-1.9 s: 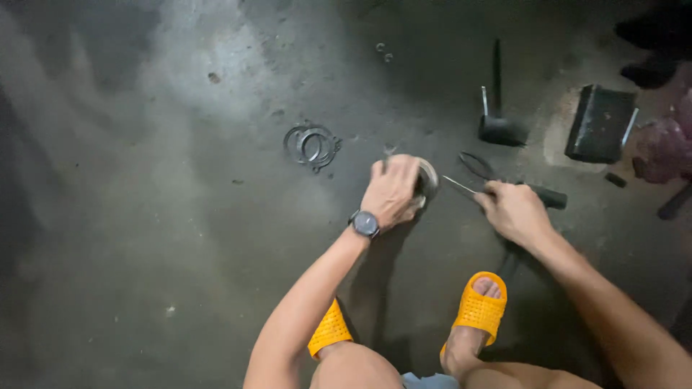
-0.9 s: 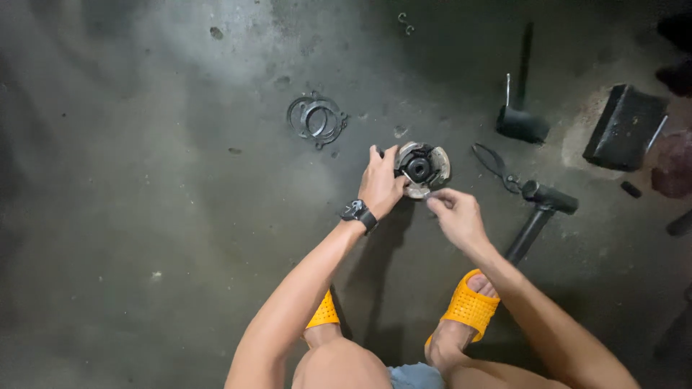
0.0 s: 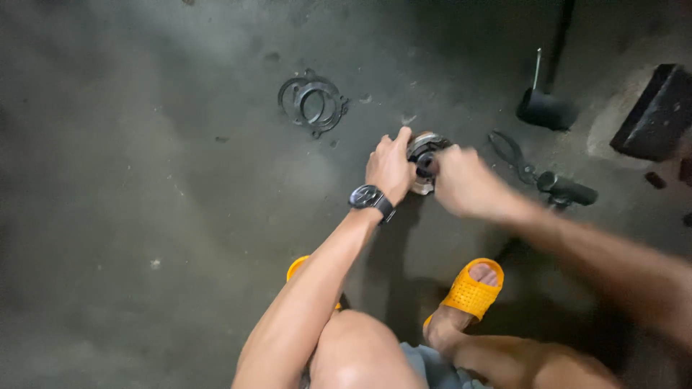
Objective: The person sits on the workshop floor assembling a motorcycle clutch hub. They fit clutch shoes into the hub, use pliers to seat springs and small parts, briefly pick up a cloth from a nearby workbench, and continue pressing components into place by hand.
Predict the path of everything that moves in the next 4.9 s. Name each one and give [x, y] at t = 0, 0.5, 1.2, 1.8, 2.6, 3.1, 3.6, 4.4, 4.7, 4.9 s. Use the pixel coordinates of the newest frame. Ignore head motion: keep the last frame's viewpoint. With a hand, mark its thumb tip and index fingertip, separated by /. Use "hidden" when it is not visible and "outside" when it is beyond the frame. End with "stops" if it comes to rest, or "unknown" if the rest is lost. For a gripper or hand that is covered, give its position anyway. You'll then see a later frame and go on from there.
round clutch hub with shoes: [426, 163] [433, 165] [431, 167] [430, 167] [416, 163] [424, 166] [424, 168] [422, 178] [419, 177] [414, 186]
thin metal rod tool: [431, 189] [435, 185] [424, 188] [433, 179] [446, 165] [429, 180] [426, 186] [412, 196] [421, 191] hidden
left hand: [406, 162]/[404, 139] [415, 171]/[409, 138] [411, 172]/[409, 141] [409, 151]/[404, 138] [421, 199]/[388, 165] [410, 180]/[389, 142] [406, 175]/[396, 148] [400, 178]/[404, 154] [402, 176]/[400, 156] [399, 174]/[396, 155]
right hand: [443, 178]/[439, 172] [438, 196]/[439, 194] [428, 196]/[427, 194] [426, 149]/[424, 146] [454, 168]/[460, 161] [435, 182]/[437, 177] [433, 190]/[433, 182] [415, 202]/[415, 197] [429, 192]/[425, 190] [417, 173]/[413, 174]

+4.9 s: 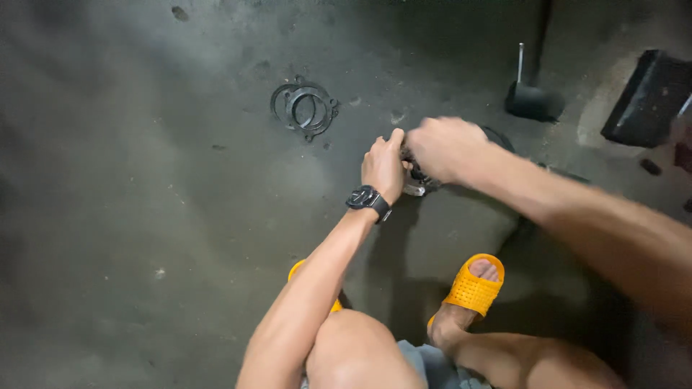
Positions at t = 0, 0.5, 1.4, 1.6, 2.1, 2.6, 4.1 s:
round clutch hub with shoes: [419, 175] [424, 165] [423, 155] [423, 152] [423, 157] [419, 153] [429, 147]
dark metal pliers: [498, 138] [498, 138] [486, 164] [493, 154] [463, 150] [490, 150] [477, 147]
left hand: [404, 164]/[401, 145] [405, 159]/[399, 139] [427, 186]/[414, 126] [425, 190]/[412, 125] [431, 171]/[413, 121] [401, 186]/[419, 120] [439, 171]/[414, 116]
right hand: [422, 161]/[418, 163] [541, 149]/[541, 128] [474, 155]/[475, 148] [465, 147]/[465, 146] [449, 146]/[453, 149] [483, 141]/[473, 131] [462, 148]/[457, 141]

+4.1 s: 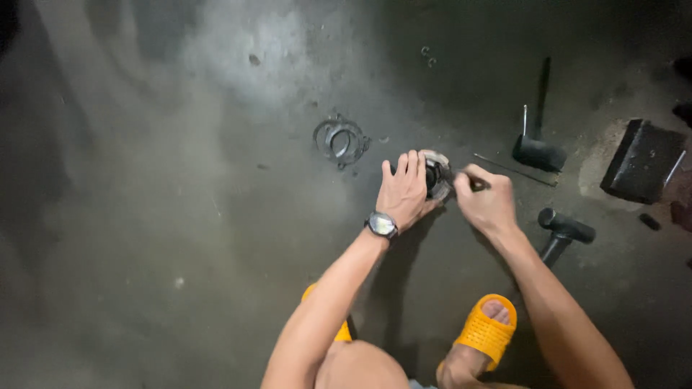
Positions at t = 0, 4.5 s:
round clutch hub with shoes: [430, 177] [470, 203]
dark metal pliers: [471, 180] [634, 285]
wide metal ring with tabs: [345, 143] [422, 125]
left hand: [438, 199]/[420, 150] [429, 118]/[428, 110]
right hand: [459, 178]/[455, 172] outside

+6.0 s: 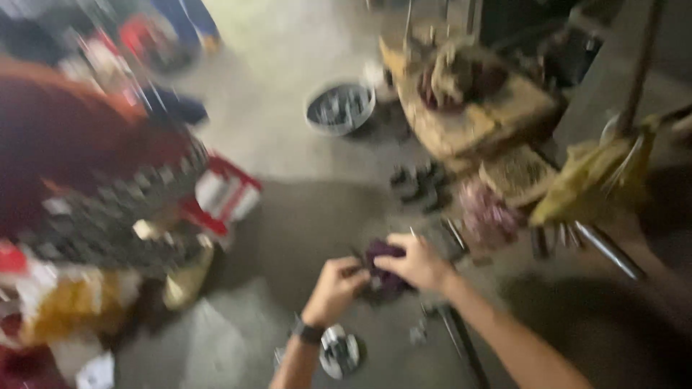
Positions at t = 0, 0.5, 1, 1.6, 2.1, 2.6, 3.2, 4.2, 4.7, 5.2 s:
purple cloth: [386, 266] [407, 241] [376, 271] [384, 262] [389, 276] [389, 261] [395, 271] [377, 303] stops
wide metal ring with tabs: [365, 268] [364, 266] [355, 268] [354, 261] [361, 271] [359, 259] [365, 291] [351, 311] [354, 302] [352, 309]
left hand: [367, 276]/[365, 280] [363, 264]/[365, 264] [359, 267]/[360, 262] [348, 262]/[353, 259] [360, 267]/[363, 269] [358, 258]/[361, 260] [368, 298]/[368, 305] [363, 313]/[369, 320] [358, 313]/[366, 314] [365, 318]/[371, 319]
right hand: [380, 263]/[385, 254] [405, 226]/[404, 227] [379, 261]/[376, 256] [393, 244]/[386, 248] [382, 266]/[379, 263] [383, 249]/[383, 253] [389, 241]/[393, 242] [377, 296]/[376, 293] [376, 291]/[376, 291] [375, 298]/[375, 295]

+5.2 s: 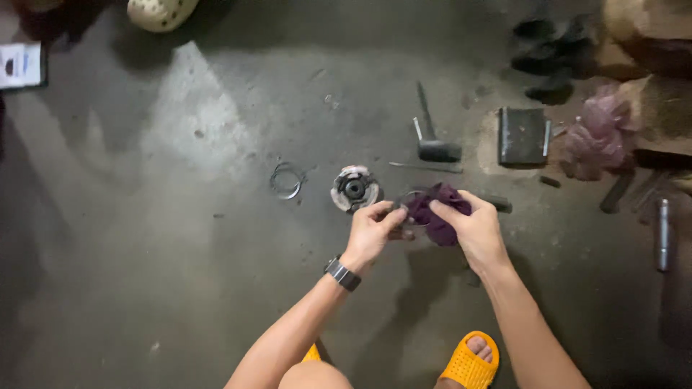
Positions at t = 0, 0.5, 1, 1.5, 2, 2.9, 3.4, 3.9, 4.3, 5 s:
purple cloth: [438, 212] [464, 204] [458, 201] [407, 217] [434, 216] [436, 207] [439, 202] [412, 220] [430, 218] [406, 196]
wide metal ring with tabs: [412, 210] [291, 222] [277, 226] [262, 230] stops
plain thin metal ring: [285, 183] [285, 183] [288, 165] [388, 220] [429, 204] [422, 212] [422, 213] [353, 201] [278, 231] [278, 231]
thin dark ring with tabs: [288, 177] [288, 177] [288, 177] [288, 177] [288, 177] [288, 177] [288, 177] [288, 177] [288, 172] [391, 208]
left hand: [402, 213]/[406, 216] [287, 215]/[282, 215] [281, 163]/[274, 163] [386, 199]/[387, 196] [403, 194]/[404, 191] [407, 201]/[408, 195] [409, 208]/[408, 201] [342, 192]/[340, 190] [272, 174]/[261, 176] [361, 200]/[365, 193]
right hand: [435, 203]/[434, 198] [462, 192]/[464, 189] [463, 199]/[466, 194] [404, 219]/[404, 199] [432, 202]/[431, 195] [435, 208]/[430, 194] [444, 213]/[439, 193] [406, 225]/[411, 215] [443, 212]/[442, 209] [402, 210]/[403, 190]

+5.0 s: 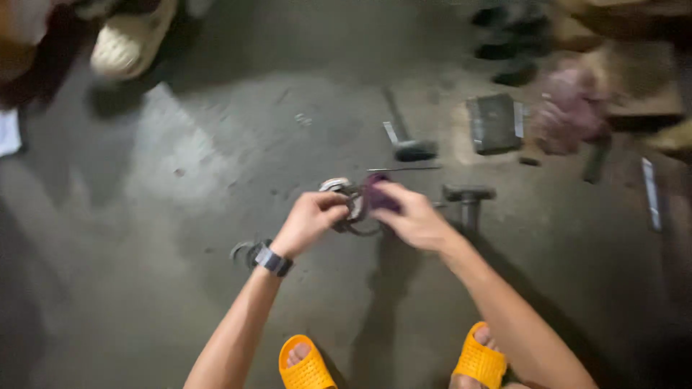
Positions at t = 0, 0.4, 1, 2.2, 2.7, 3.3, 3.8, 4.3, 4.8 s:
purple cloth: [381, 198] [420, 202] [426, 197] [414, 215] [415, 194] hidden hidden hidden hidden
wide metal ring with tabs: [248, 256] [248, 256] [248, 256] [248, 256] [248, 256] [248, 256] [248, 256] [254, 242] [254, 231]
thin dark ring with tabs: [361, 214] [410, 207] [417, 197] [391, 217] [398, 211] [329, 250] [329, 250] [329, 250] [341, 259]
left hand: [338, 209]/[342, 201] [389, 207]/[389, 201] [392, 204]/[388, 203] [395, 223]/[391, 210] [406, 213]/[405, 212] [364, 242]/[362, 237] [319, 223]/[314, 215] [255, 239]/[247, 233] [253, 236]/[251, 228]
right hand: [379, 212]/[377, 192] [419, 182]/[409, 184] [423, 191]/[422, 183] [418, 207]/[425, 199] [423, 184]/[428, 176] unknown

